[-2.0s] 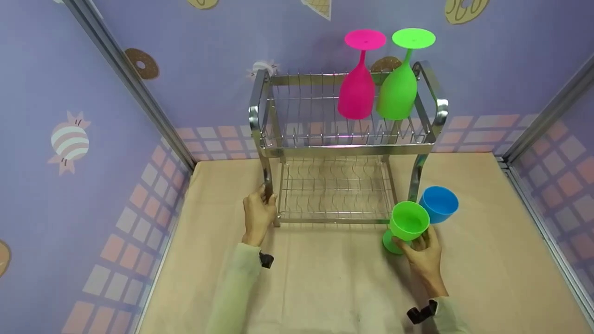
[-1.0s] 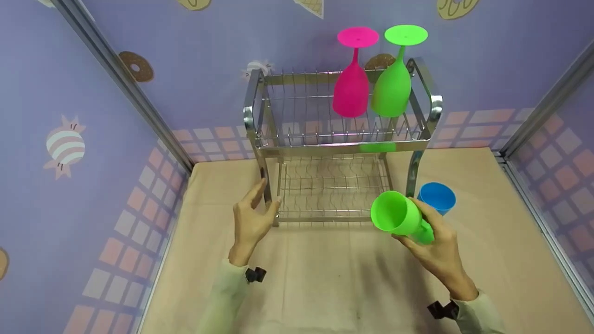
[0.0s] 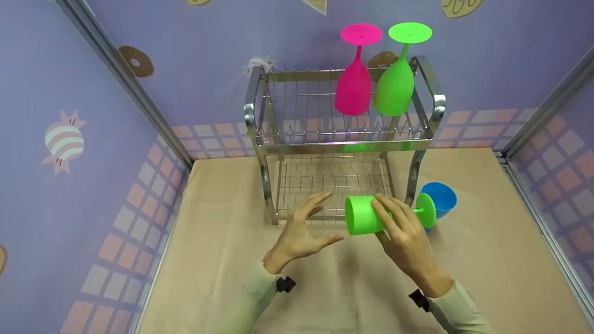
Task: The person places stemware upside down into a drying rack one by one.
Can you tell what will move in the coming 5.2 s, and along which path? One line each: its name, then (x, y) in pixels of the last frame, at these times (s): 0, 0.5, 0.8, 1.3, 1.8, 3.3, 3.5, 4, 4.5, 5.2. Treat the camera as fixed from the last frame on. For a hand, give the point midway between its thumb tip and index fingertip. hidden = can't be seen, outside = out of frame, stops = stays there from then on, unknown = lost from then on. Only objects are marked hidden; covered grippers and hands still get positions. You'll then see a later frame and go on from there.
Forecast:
green plastic wine glass: (379, 214) (369, 217) (368, 217) (361, 213) (360, 212) (375, 198) (372, 190) (362, 160) (345, 115) (327, 86)
left hand: (335, 211) (345, 214) (344, 215) (335, 211) (333, 210) (289, 190) (267, 185) (265, 188) (270, 192) (271, 192)
right hand: (370, 212) (360, 214) (360, 215) (365, 220) (366, 221) (374, 191) (372, 182) (361, 153) (337, 109) (322, 77)

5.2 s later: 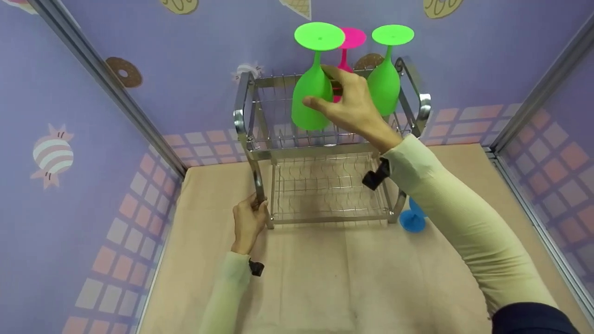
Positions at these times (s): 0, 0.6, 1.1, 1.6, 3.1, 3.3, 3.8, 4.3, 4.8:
green plastic wine glass: (314, 90) (298, 81) (299, 84) (299, 85) (307, 86) stops
right hand: (309, 81) (291, 73) (294, 77) (295, 77) (316, 96) (328, 107) (376, 134) (420, 154) (444, 172)

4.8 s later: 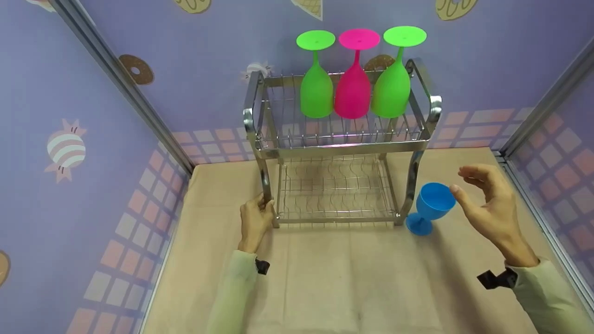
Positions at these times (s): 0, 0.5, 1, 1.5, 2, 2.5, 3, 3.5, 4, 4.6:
blue plastic wine glass: (431, 207) (431, 207) (431, 207) (432, 209) (430, 208) (434, 208) (437, 209) (417, 218) (389, 226) (377, 230)
left hand: (270, 196) (271, 197) (270, 197) (270, 197) (270, 197) (270, 198) (268, 197) (265, 207) (295, 215) (321, 220)
right hand: (454, 176) (455, 194) (446, 205) (436, 207) (428, 205) (430, 204) (435, 207) (421, 215) (396, 216) (378, 221)

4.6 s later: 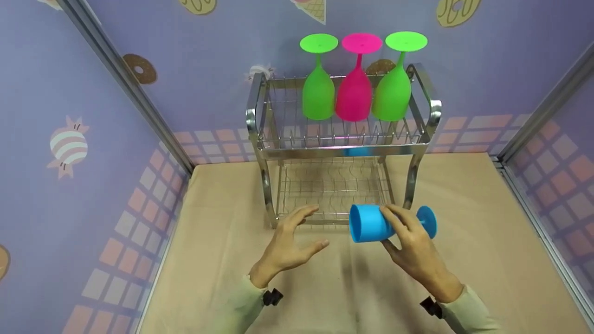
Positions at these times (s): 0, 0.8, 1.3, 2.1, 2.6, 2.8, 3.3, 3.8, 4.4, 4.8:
blue plastic wine glass: (382, 223) (369, 224) (367, 225) (355, 211) (365, 213) (366, 213) (365, 208) (362, 192) (354, 145) (328, 111)
left hand: (321, 220) (346, 220) (344, 220) (329, 209) (340, 210) (340, 210) (336, 207) (292, 196) (265, 190) (268, 194)
right hand: (378, 223) (363, 224) (362, 224) (364, 222) (368, 210) (368, 209) (367, 203) (363, 186) (356, 138) (323, 105)

